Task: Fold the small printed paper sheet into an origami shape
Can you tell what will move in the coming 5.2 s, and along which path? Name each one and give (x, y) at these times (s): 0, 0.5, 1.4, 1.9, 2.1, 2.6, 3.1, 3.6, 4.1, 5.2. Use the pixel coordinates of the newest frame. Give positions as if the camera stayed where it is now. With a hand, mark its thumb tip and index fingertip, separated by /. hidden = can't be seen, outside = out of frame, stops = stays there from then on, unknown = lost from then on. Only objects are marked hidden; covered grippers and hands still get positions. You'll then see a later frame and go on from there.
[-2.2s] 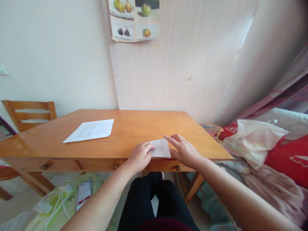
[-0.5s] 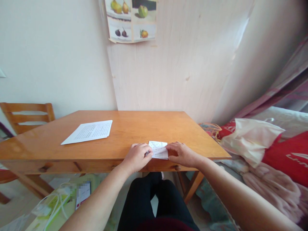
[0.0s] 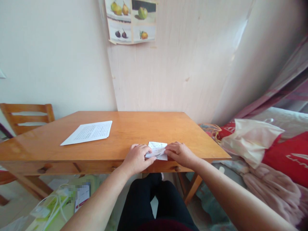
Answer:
left hand: (154, 158)/(152, 155) (153, 158)/(152, 158) (144, 157)/(147, 159) (144, 158)/(147, 159) (144, 158)/(148, 159) (144, 158)/(148, 159) (144, 159)/(148, 159) (160, 165)/(157, 156) (152, 162)/(154, 158) (150, 152)/(150, 155)
right hand: (166, 152)/(165, 154) (163, 157)/(162, 154) (165, 157)/(163, 157) (159, 150)/(161, 151) (156, 146)/(159, 148) (155, 146)/(157, 148) (165, 164)/(161, 152) (160, 165)/(157, 153) (171, 149)/(164, 145) (168, 156)/(166, 158)

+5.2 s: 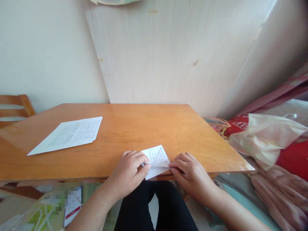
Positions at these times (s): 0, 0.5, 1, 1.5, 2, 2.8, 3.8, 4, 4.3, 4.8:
small folded printed paper: (155, 162) (157, 161) (157, 161) (157, 162) (156, 162) (157, 161) (151, 152) (151, 159) (152, 168) (156, 171)
left hand: (150, 165)/(149, 168) (151, 156)/(150, 159) (151, 157)/(152, 151) (150, 154)/(152, 151) (142, 150)/(145, 150) (152, 176)/(149, 167) (140, 153)/(142, 154) (139, 155)/(141, 155) (143, 156)/(144, 153) (143, 155)/(142, 158)
right hand: (174, 169)/(170, 171) (180, 170)/(172, 171) (176, 174)/(166, 166) (175, 175)/(167, 169) (176, 175)/(167, 169) (178, 173)/(169, 167) (167, 148)/(163, 151) (166, 150)/(169, 159) (165, 157)/(167, 161) (166, 157)/(168, 161)

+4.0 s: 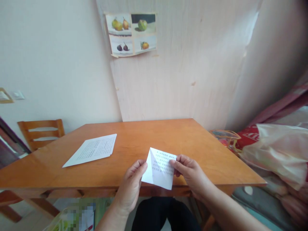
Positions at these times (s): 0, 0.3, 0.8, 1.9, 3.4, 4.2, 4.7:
small folded printed paper: (159, 168) (160, 177) (164, 179) (161, 165) (157, 166) (157, 170) (157, 170)
right hand: (171, 160)/(175, 169) (171, 166)/(174, 171) (172, 166)/(174, 170) (172, 163)/(170, 164) (155, 187)/(153, 177) (160, 182)/(157, 184) (162, 176)/(159, 178)

